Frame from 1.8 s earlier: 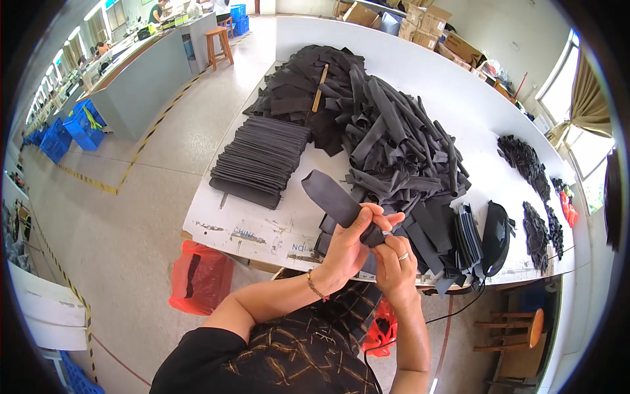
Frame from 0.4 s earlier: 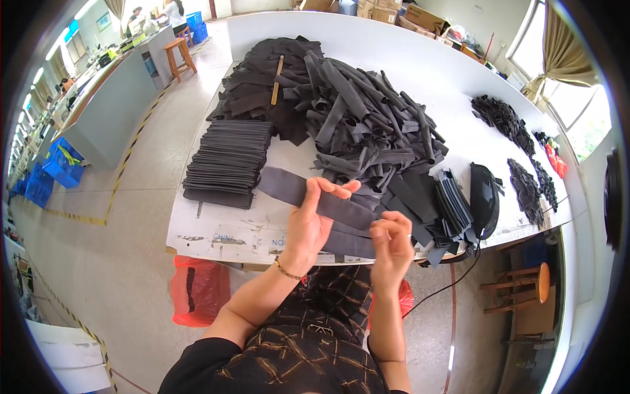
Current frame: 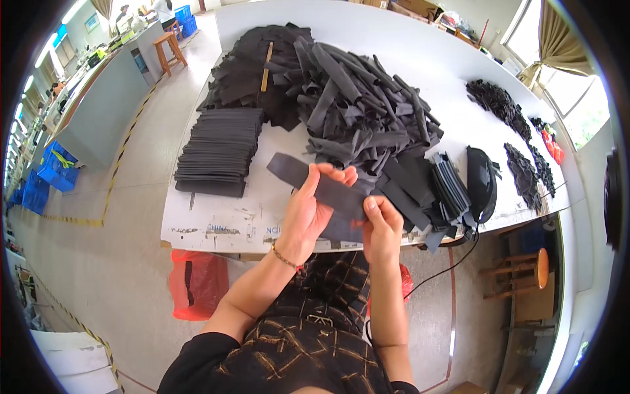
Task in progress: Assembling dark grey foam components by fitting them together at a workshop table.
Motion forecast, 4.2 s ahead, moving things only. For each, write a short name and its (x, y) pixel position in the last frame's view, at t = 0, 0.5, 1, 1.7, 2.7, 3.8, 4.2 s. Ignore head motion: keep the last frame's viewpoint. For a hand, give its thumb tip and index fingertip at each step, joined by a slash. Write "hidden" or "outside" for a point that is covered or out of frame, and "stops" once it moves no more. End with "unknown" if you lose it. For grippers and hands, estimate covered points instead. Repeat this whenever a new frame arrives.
dark grey fabric sleeve: (321, 189) (337, 202) (340, 210) stops
dark grey fabric sleeve: hidden hidden hidden (294, 121) (324, 147) (321, 152) (324, 155)
dark grey fabric sleeve: hidden hidden hidden (273, 110) (266, 125) stops
black foam insert strip: hidden hidden hidden (400, 176) (375, 195) (371, 186) (371, 184)
left hand: (308, 165)/(327, 171) (279, 146)/(290, 145) (326, 96)/(311, 94) (292, 124)/(299, 125) (334, 158)/(336, 138) (332, 160)/(337, 147) (336, 166)/(336, 147)
right hand: (373, 200)/(363, 204) (380, 207)/(381, 208) (424, 206)/(426, 205) (411, 185)/(411, 181) (377, 208)/(382, 191) (372, 203)/(380, 177) (375, 199)/(382, 174)

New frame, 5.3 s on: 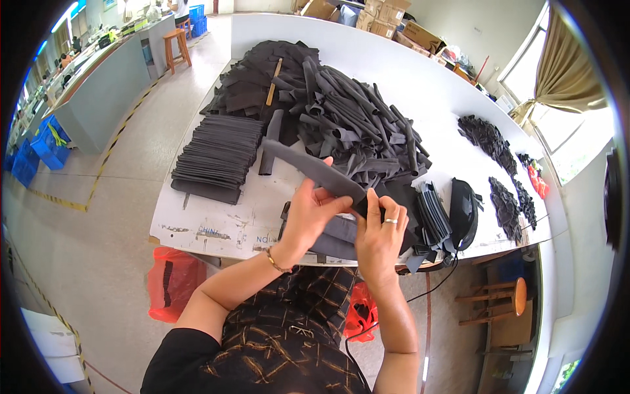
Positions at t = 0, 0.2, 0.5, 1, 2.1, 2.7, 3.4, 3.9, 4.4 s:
dark grey fabric sleeve: (317, 171) (306, 170) (299, 183) (289, 178) (314, 190) (314, 202) stops
black foam insert strip: (364, 207) (356, 214) (342, 215) (341, 214) hidden hidden hidden hidden hidden
left hand: (348, 199)/(330, 161) (346, 198)/(337, 166) (339, 185)/(353, 186) (328, 181)/(343, 184) (328, 186)/(346, 183) (293, 186)/(300, 182) (305, 185)/(318, 179) (295, 181)/(307, 175) (301, 179)/(311, 173)
right hand: (363, 215)/(373, 190) (348, 219)/(361, 196) (336, 219)/(348, 208) (347, 233)/(354, 224) (350, 226)/(352, 223) (353, 237)/(354, 234) (349, 236)/(352, 231) (378, 223)/(383, 215) (352, 224)/(352, 227)

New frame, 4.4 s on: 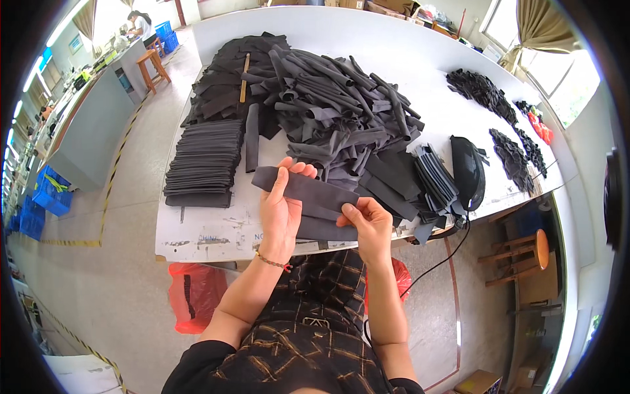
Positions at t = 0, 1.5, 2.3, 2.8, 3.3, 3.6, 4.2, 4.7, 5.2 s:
dark grey fabric sleeve: (306, 190) (320, 228) stops
dark grey fabric sleeve: (252, 137) (252, 137) (255, 133) (272, 155) (291, 168) (287, 166) (289, 175) (271, 175) (270, 179)
black foam insert strip: hidden hidden (398, 166) (405, 168) (361, 205) (338, 196) (337, 201) (325, 212) (324, 212)
left hand: (283, 169)/(294, 160) (292, 213)/(292, 207) (256, 131)/(247, 133) (264, 147)/(269, 152) (295, 166)/(302, 167) (292, 166)/(297, 160) (305, 180)/(299, 161) (317, 183)/(329, 184) (314, 183)/(331, 184)
right hand: (347, 204)/(348, 207) (364, 225)/(367, 230) (390, 184)/(394, 173) (407, 189)/(408, 186) (356, 222)/(371, 212) (338, 228)/(346, 201) (339, 210)/(341, 192) (322, 222)/(326, 209) (327, 217)/(329, 210)

